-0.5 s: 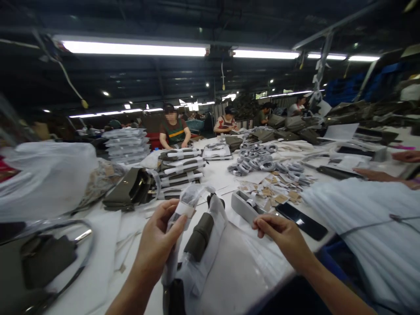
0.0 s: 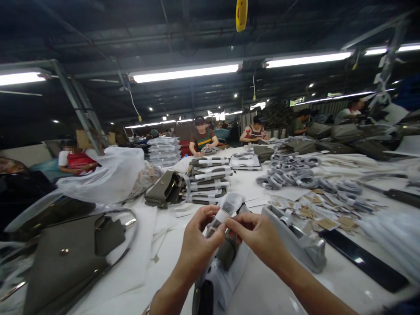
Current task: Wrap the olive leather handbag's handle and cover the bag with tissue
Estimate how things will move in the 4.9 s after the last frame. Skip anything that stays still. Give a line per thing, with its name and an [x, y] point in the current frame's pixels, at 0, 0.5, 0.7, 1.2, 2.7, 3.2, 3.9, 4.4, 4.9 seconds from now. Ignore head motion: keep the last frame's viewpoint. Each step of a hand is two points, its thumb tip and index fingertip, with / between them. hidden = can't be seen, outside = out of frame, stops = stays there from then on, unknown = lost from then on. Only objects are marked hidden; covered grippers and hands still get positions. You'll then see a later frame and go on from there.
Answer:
olive handbag wrapped in tissue: [223, 261] [224, 258] [224, 252] [224, 251] [212, 254] stops
brown paper hang tag with string: hidden hidden hidden hidden hidden hidden [303, 213] [287, 253] [285, 265]
right hand: [225, 221]/[228, 233] [227, 220]/[223, 219] [225, 220]/[223, 220] [222, 218]/[217, 216] [308, 211]/[304, 211] [302, 214]/[304, 215] [300, 199]/[298, 201] [294, 258]/[279, 243] [313, 262]/[305, 248]

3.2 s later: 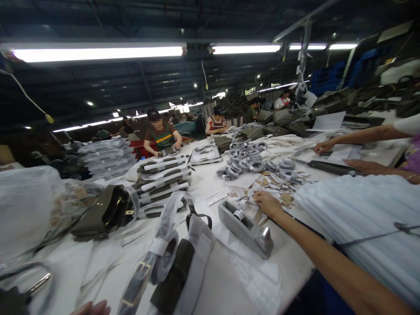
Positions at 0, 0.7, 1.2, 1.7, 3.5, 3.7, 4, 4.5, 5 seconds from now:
brown paper hang tag with string: hidden [241, 220] [226, 279] [226, 293] outside outside outside outside outside
right hand: [254, 201]/[256, 201] [236, 205]/[236, 206] [232, 285]/[221, 262] [254, 273]/[245, 262] outside/[214, 285] outside outside outside outside

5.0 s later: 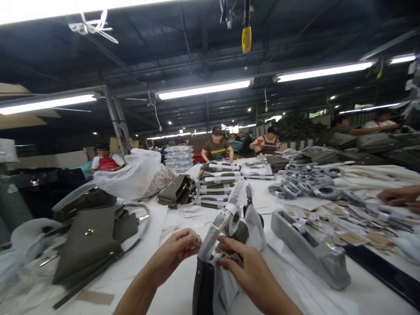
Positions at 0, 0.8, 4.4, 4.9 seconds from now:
olive handbag wrapped in tissue: [222, 247] [232, 250] [216, 146] [216, 146]
olive leather handbag: [177, 191] [177, 191] [177, 188] [181, 182]
brown paper hang tag with string: [223, 271] [211, 237] hidden hidden
left hand: [197, 233]/[199, 243] [201, 245]/[206, 233] [198, 177]/[197, 178] [182, 159]/[181, 160]
right hand: [220, 257]/[214, 239] [209, 243]/[207, 221] unknown

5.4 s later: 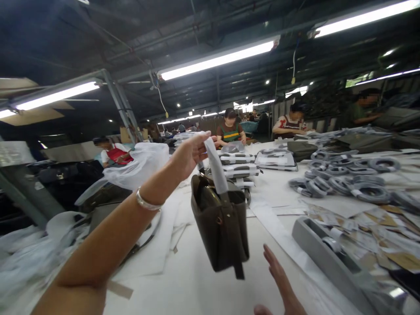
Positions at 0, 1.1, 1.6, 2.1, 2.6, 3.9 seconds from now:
olive leather handbag: [220, 223] [244, 293] [246, 291] [239, 291] [240, 284] [237, 291]
white tissue sheet: hidden hidden [162, 236] [153, 245] [156, 243] [230, 277]
left hand: [208, 136]/[215, 138] outside/[243, 295] outside outside/[252, 311] outside/[240, 290] outside
right hand: [260, 298]/[272, 250] outside/[259, 293] outside/[259, 310] [159, 266]/[161, 271] [172, 231]/[175, 238] [263, 313]/[239, 297]

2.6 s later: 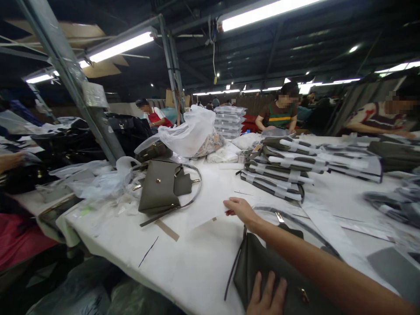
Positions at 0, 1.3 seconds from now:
olive leather handbag: [282, 276] [292, 286]
white tissue sheet: [209, 208] [301, 277]
left hand: outside/[282, 281] outside
right hand: [222, 203]/[225, 210] outside/[299, 296]

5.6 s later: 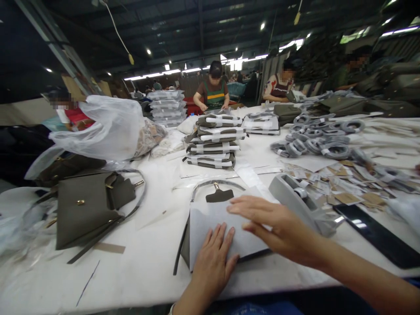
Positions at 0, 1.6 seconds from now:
left hand: [236, 255]/[234, 229] [243, 277]/[229, 234]

